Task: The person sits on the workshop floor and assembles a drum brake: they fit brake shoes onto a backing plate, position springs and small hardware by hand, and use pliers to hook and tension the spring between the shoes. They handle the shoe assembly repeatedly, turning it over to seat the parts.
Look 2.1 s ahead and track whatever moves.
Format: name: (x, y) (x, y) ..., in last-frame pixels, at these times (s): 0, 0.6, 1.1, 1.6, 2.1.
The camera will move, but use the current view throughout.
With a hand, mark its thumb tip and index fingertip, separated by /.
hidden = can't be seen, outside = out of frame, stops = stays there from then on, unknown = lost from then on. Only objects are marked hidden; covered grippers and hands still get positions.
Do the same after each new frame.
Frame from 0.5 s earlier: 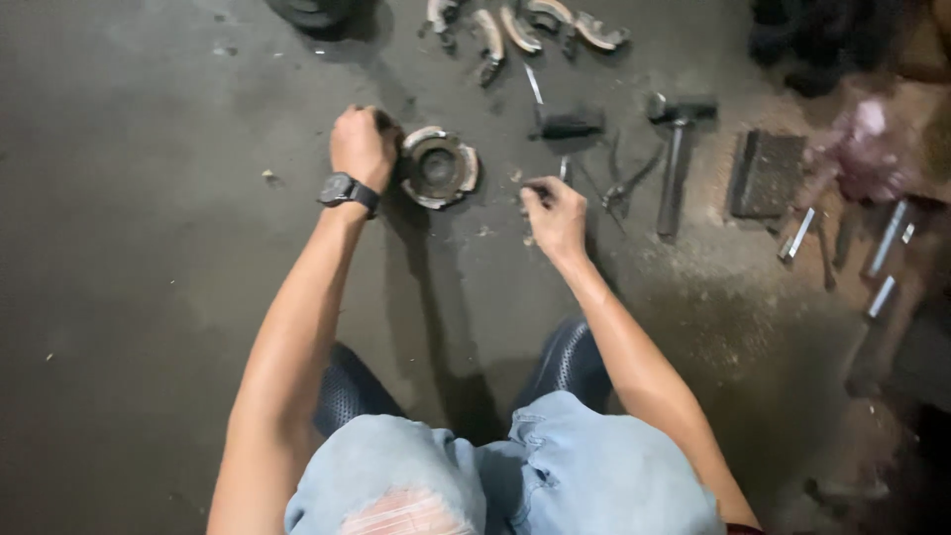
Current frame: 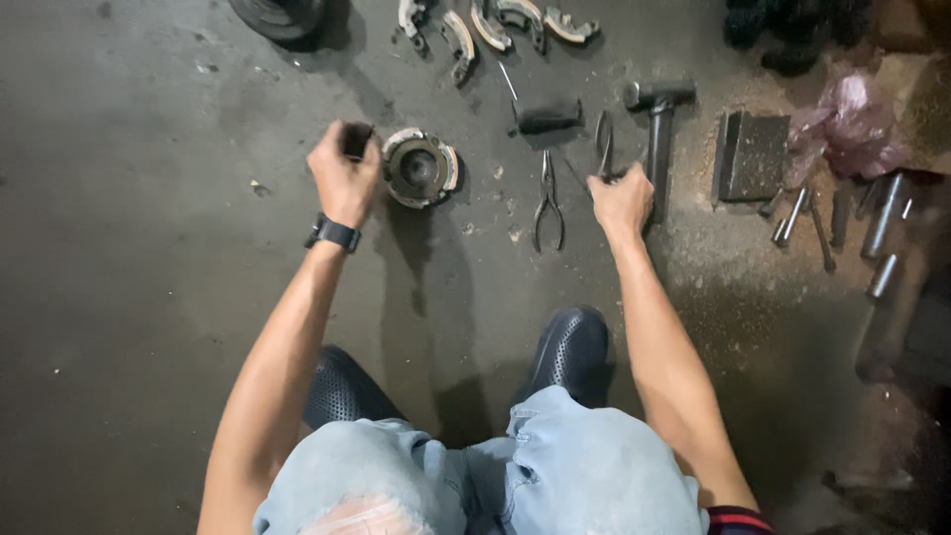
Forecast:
dark-handled combination pliers: (606, 160) (513, 157) (431, 206) (475, 220) (468, 232)
small dark cylindrical metal part: (355, 141) (364, 168) (366, 173) (340, 141) hidden
left hand: (367, 138)/(363, 142) (392, 152)/(393, 141) (388, 167)/(388, 169) (339, 147)/(345, 138) outside
right hand: (595, 177)/(616, 175) (489, 172)/(483, 162) (436, 211)/(445, 233) (473, 219)/(477, 239) (462, 230)/(468, 248)

